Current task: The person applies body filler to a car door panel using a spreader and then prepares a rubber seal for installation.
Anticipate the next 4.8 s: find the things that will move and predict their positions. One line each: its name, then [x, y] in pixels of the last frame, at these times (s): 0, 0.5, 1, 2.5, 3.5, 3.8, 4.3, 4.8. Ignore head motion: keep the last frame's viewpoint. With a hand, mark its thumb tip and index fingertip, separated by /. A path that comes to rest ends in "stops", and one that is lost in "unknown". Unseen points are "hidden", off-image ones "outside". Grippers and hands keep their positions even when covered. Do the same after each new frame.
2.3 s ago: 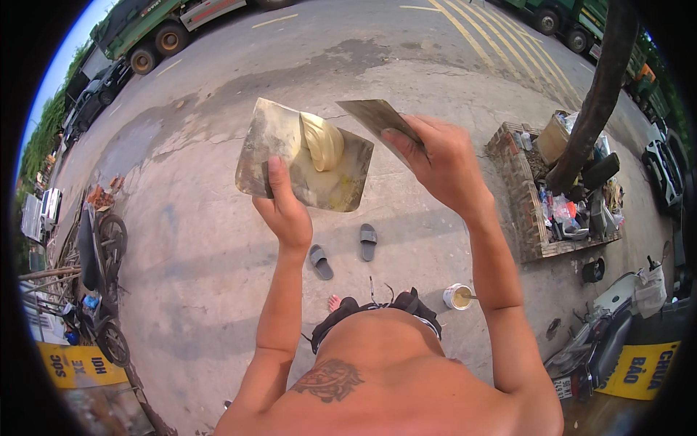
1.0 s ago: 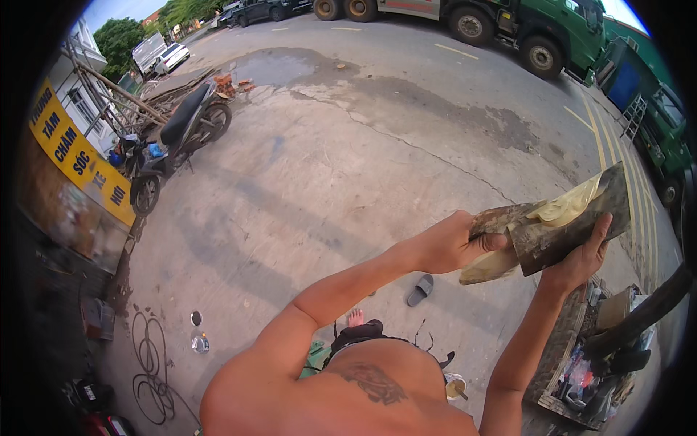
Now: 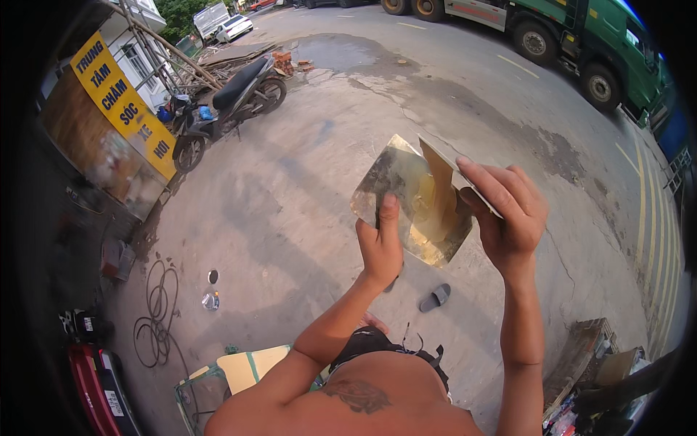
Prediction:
metal mixing plate with yellow filler: [408, 202] [284, 186] [284, 214] [262, 391] [210, 218] [198, 228] [150, 269] [132, 311]
flat metal spreader: [452, 178] [313, 165] [331, 207] [323, 254] [369, 200] [308, 193] [243, 193] [203, 233]
left hand: [384, 196]/[394, 183] [272, 182]/[286, 171] [255, 215]/[269, 201] [249, 417]/[250, 403] [195, 232]/[210, 224] [184, 243]/[198, 234] [144, 284]/[152, 275] [127, 324]/[132, 323]
right hand: [460, 195]/[459, 163] [327, 131]/[312, 148] [294, 176]/[284, 193] [316, 239]/[314, 249] [367, 205]/[371, 204] [304, 193]/[307, 193] [240, 193]/[244, 193] [200, 235]/[203, 233]

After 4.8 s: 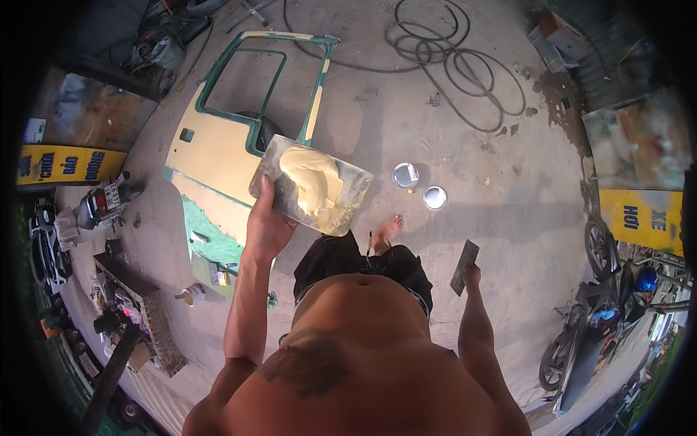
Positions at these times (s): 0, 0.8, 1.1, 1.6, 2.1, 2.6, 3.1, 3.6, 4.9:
metal mixing plate with yellow filler: [313, 185] [249, 15] outside outside outside outside outside outside outside
flat metal spreader: [464, 267] [485, 174] [484, 109] outside outside outside outside outside [307, 27]
left hand: [264, 175]/[293, 165] [217, 20]/[231, 17] outside outside outside outside outside outside outside
right hand: [464, 263]/[465, 265] [481, 166]/[484, 172] [481, 101]/[482, 107] outside outside outside outside outside [302, 24]/[307, 29]

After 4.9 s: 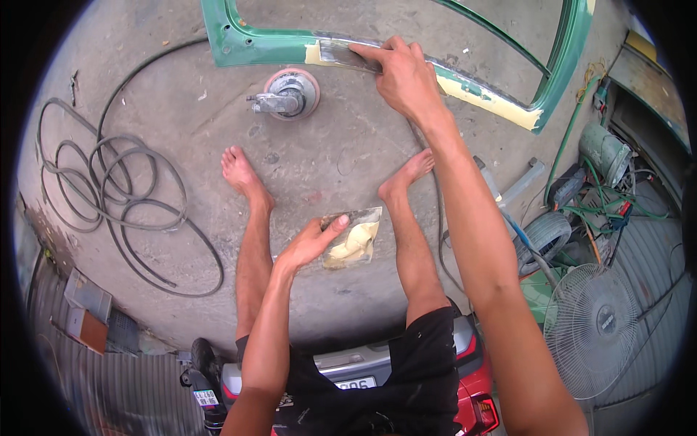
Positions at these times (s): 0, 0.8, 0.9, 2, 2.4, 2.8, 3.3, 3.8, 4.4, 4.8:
flat metal spreader: [359, 57] [372, 114] [390, 105] [410, 116] [416, 74] [413, 84] [454, 90] [452, 97] [433, 86] [425, 82]
left hand: [347, 217]/[343, 228] [346, 213]/[337, 225] [348, 213]/[339, 225] [352, 213]/[334, 223] [348, 213]/[331, 222] [352, 215]/[333, 224] [354, 214]/[334, 220] [355, 212]/[339, 220] [353, 210]/[331, 220] [356, 210]/[342, 221]
right hand: [386, 67]/[357, 49] [381, 120]/[357, 95] [403, 115]/[379, 89] [422, 125]/[400, 96] [437, 88]/[414, 63] [424, 98]/[404, 74] [471, 104]/[455, 79] [462, 111]/[448, 85] [445, 98]/[428, 72] [436, 95]/[419, 68]

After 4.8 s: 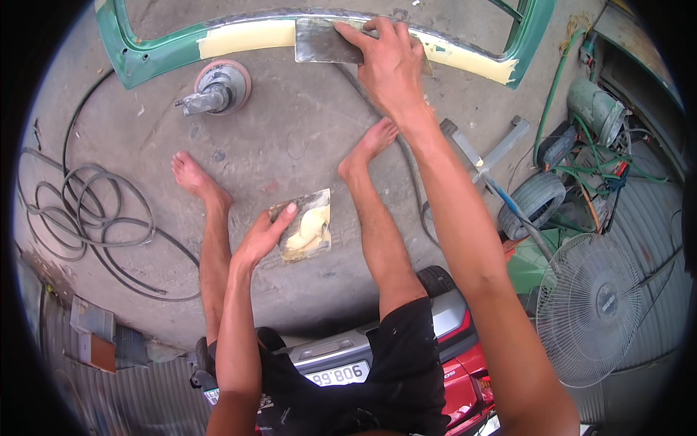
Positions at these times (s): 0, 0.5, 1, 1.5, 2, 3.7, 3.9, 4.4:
metal mixing plate with yellow filler: [302, 226] [301, 225] [307, 224] [305, 222] [306, 221] [297, 197] [345, 173] [324, 107]
flat metal spreader: [354, 43] [395, 67] [416, 48] [418, 103] [452, 61] [394, 98] [494, 122] [556, 196]
left hand: [295, 203]/[291, 213] [292, 204]/[284, 209] [298, 202]/[294, 208] [295, 200]/[288, 205] [294, 198]/[285, 204] [247, 176]/[264, 162] [291, 140]/[277, 131] [168, 270]/[182, 97]
right hand: [371, 55]/[344, 29] [411, 82]/[386, 50] [439, 64]/[414, 37] [427, 109]/[411, 84] [473, 75]/[455, 49] [403, 111]/[387, 82] [508, 138]/[495, 109] [578, 188]/[544, 177]

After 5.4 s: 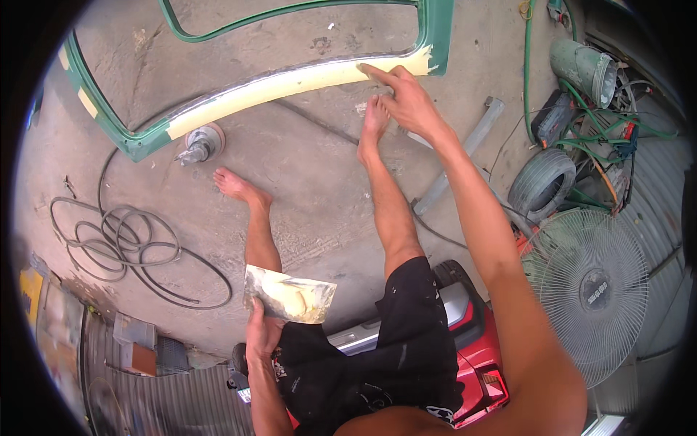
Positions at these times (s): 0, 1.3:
metal mixing plate with yellow filler: [289, 294] [306, 292]
flat metal spreader: [383, 75] [363, 78]
left hand: [253, 297]/[272, 283] [271, 292]/[294, 279]
right hand: [385, 101]/[377, 75] [374, 81]/[350, 67]

